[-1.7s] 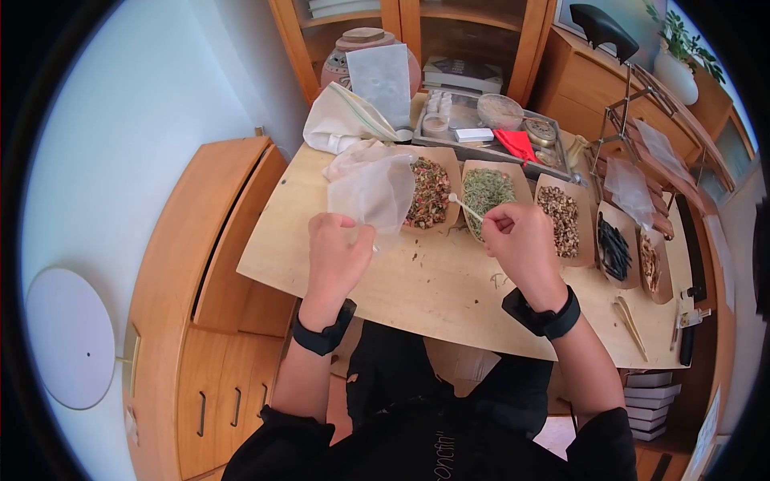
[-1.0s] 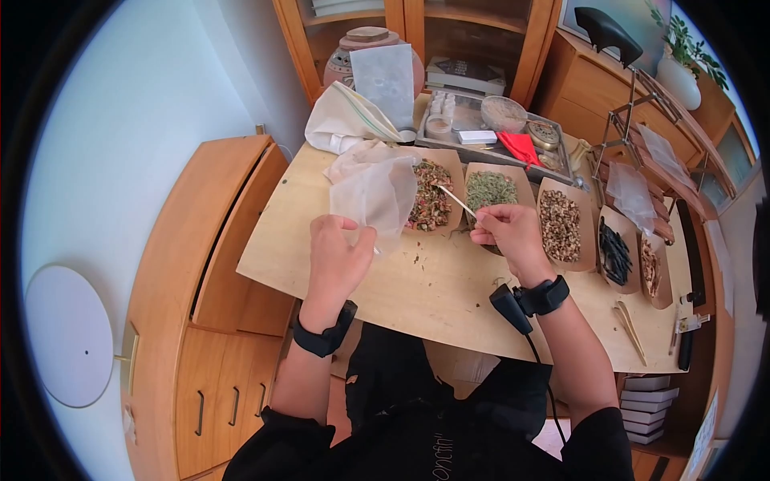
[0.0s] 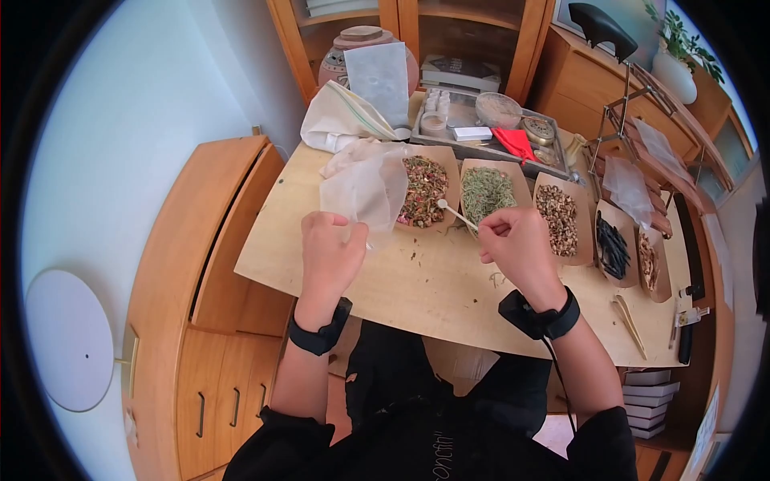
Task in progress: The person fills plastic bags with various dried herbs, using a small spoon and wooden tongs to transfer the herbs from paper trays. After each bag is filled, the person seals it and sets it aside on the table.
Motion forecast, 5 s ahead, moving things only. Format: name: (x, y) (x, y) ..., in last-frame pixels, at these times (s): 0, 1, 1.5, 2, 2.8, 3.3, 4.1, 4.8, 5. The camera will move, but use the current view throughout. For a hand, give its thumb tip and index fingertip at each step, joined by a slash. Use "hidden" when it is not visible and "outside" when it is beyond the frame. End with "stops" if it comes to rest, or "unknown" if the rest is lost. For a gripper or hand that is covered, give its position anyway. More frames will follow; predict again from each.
small white long-handled spoon: (460, 216) (451, 197) (457, 192) (459, 216) (442, 222) (444, 214) (446, 182) (445, 199) (446, 197)
left hand: (359, 227)/(343, 225) (360, 227)/(345, 226) (356, 227)/(347, 225) (339, 227)/(346, 215) (360, 229)/(355, 234) (355, 228)/(348, 233) stops
right hand: (484, 230)/(482, 233) (482, 216)/(476, 219) (485, 220)/(485, 214) (483, 232)/(486, 232) (464, 234)/(460, 239) (471, 229)/(463, 234) (477, 215)/(475, 211) (464, 205)/(461, 209) (467, 204)/(462, 206)

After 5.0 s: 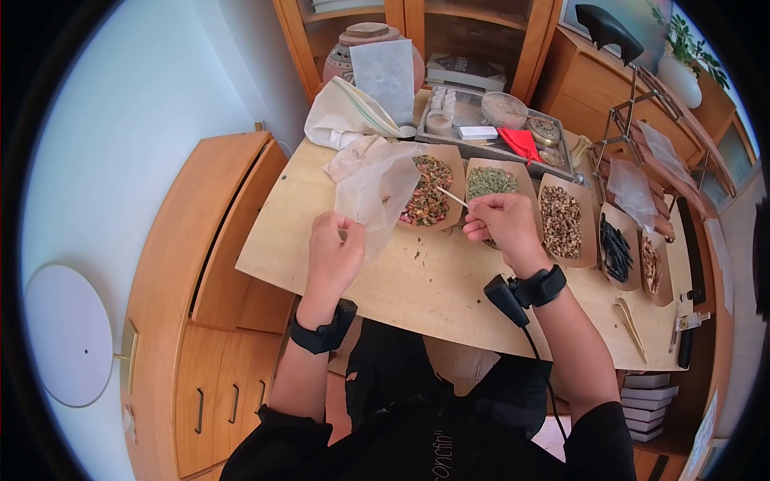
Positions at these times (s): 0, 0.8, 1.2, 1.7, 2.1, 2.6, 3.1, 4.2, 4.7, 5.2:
small white long-handled spoon: (451, 196) (459, 197) (458, 191) (471, 197) (449, 203) (456, 200) (440, 202) (451, 205) (433, 205) (451, 201)
right hand: (472, 204)/(468, 206) (487, 209)/(480, 210) (495, 208)/(488, 209) (497, 210)/(492, 214) (468, 212)/(466, 216) (481, 213)/(477, 213) (473, 218)/(468, 221) (479, 217)/(473, 219) (465, 223)/(460, 223) (476, 210)/(472, 214)

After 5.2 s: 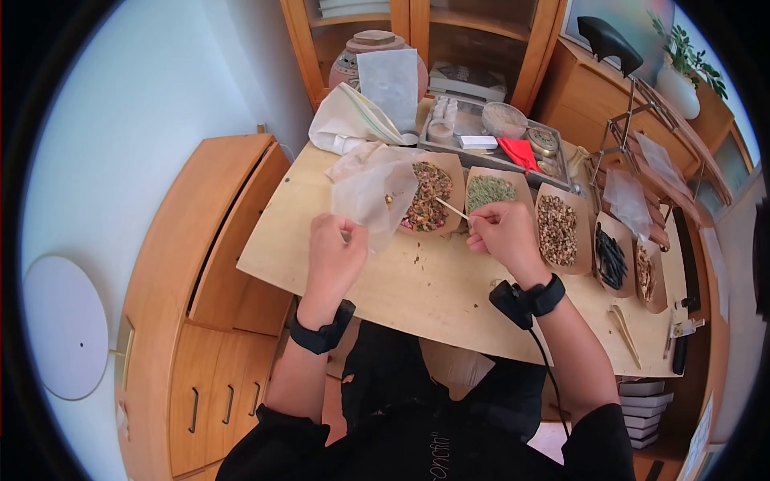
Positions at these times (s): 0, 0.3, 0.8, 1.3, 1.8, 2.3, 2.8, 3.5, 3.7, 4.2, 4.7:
small white long-handled spoon: (451, 208) (446, 199) (461, 195) (466, 209) (445, 225) (450, 215) (431, 206) (445, 222) (445, 218) (436, 206) (457, 220)
left hand: (358, 230)/(354, 236) (353, 229)/(349, 235) (359, 226)/(353, 232) (359, 231)/(355, 235) (349, 218)/(360, 212) (355, 228)/(351, 233) stops
right hand: (474, 217)/(470, 221) (473, 210)/(468, 211) (492, 209)/(486, 212) (495, 223)/(489, 225) (467, 235)/(462, 239) (479, 231)/(472, 233) (465, 234)/(461, 232) (470, 234)/(466, 236) (473, 231)/(467, 233) (472, 221)/(465, 220) (477, 231)/(476, 234)

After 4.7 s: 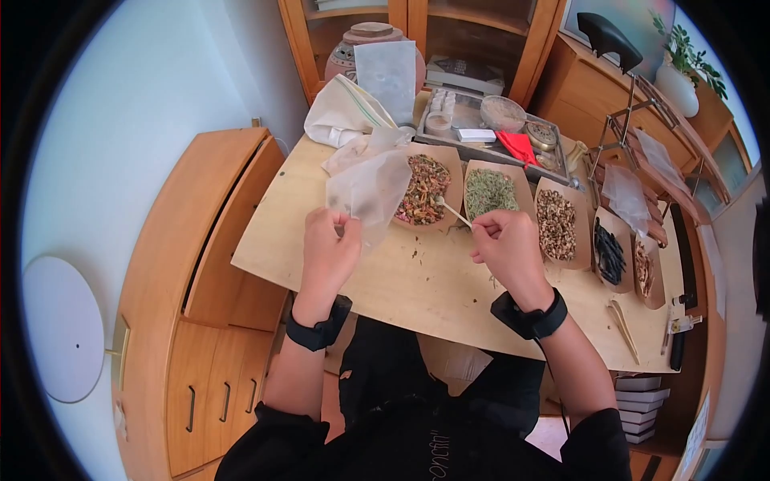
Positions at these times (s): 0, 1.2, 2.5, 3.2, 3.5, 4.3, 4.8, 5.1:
small white long-handled spoon: (456, 214) (429, 199) (445, 209) (428, 192) (460, 219) (439, 210) (440, 211) (446, 208)
left hand: (354, 222)/(348, 227) (357, 216)/(351, 220) (351, 222)/(345, 227) (355, 221)/(349, 225) (337, 210)/(355, 208) (347, 210)/(342, 212) (356, 213)/(350, 218) (355, 207)/(349, 212)
right hand: (477, 224)/(476, 228) (465, 215)/(458, 214) (472, 222)/(465, 224) (466, 222)/(461, 222) (485, 231)/(481, 234) (462, 227)/(459, 232) (461, 225)/(456, 228) (470, 224)/(464, 227)

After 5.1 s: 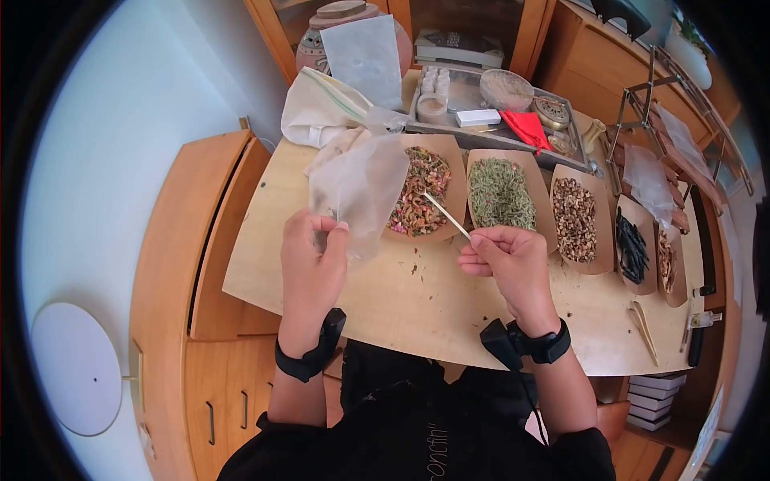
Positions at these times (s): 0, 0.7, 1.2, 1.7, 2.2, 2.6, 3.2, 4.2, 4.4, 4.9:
small white long-handled spoon: (446, 215) (419, 213) (450, 229) (439, 218) (450, 193) (466, 198) (439, 200) (432, 191) (467, 204) (442, 196)
right hand: (476, 234)/(469, 236) (465, 243)/(460, 240) (479, 244)/(477, 246) (471, 229)/(464, 232) (494, 214)/(483, 214) (498, 222)/(492, 219) (464, 208)/(457, 213) (479, 226)/(474, 218) (498, 220)/(494, 215) (473, 205)/(467, 209)

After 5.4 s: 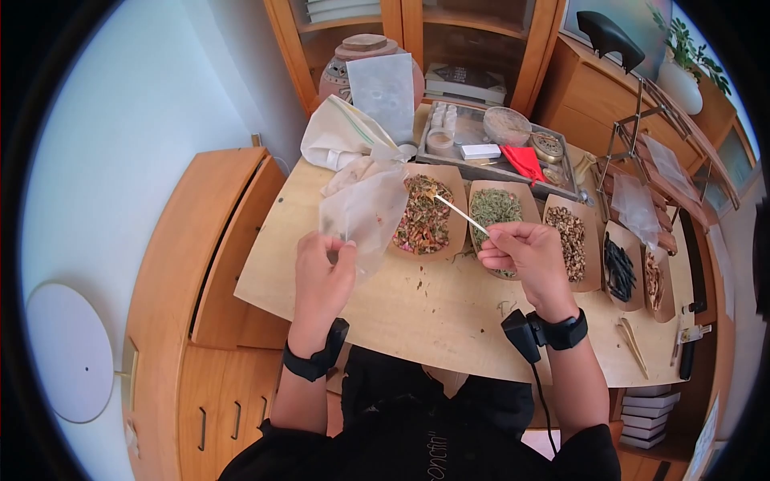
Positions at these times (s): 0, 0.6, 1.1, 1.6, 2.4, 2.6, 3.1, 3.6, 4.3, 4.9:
small white long-handled spoon: (460, 213) (474, 221) (439, 231) (450, 224) (469, 240) (448, 243) (439, 232) (434, 221) (441, 244) (445, 229)
left hand: (349, 246)/(339, 252) (328, 241)/(333, 239) (334, 243)/(336, 241) (347, 245)/(339, 250) (343, 246)/(334, 253) (344, 247)/(335, 253) (344, 246)/(336, 252) (351, 246)/(341, 251) (345, 249)/(336, 256) (344, 251)/(335, 257)
right hand: (495, 230)/(487, 232) (505, 237)/(499, 239) (465, 242)/(460, 245) (481, 238)/(473, 240) (496, 254)/(491, 254) (474, 254)/(471, 258) (469, 243)/(462, 245) (472, 234)/(464, 235) (465, 255)/(461, 256) (478, 246)/(470, 247)

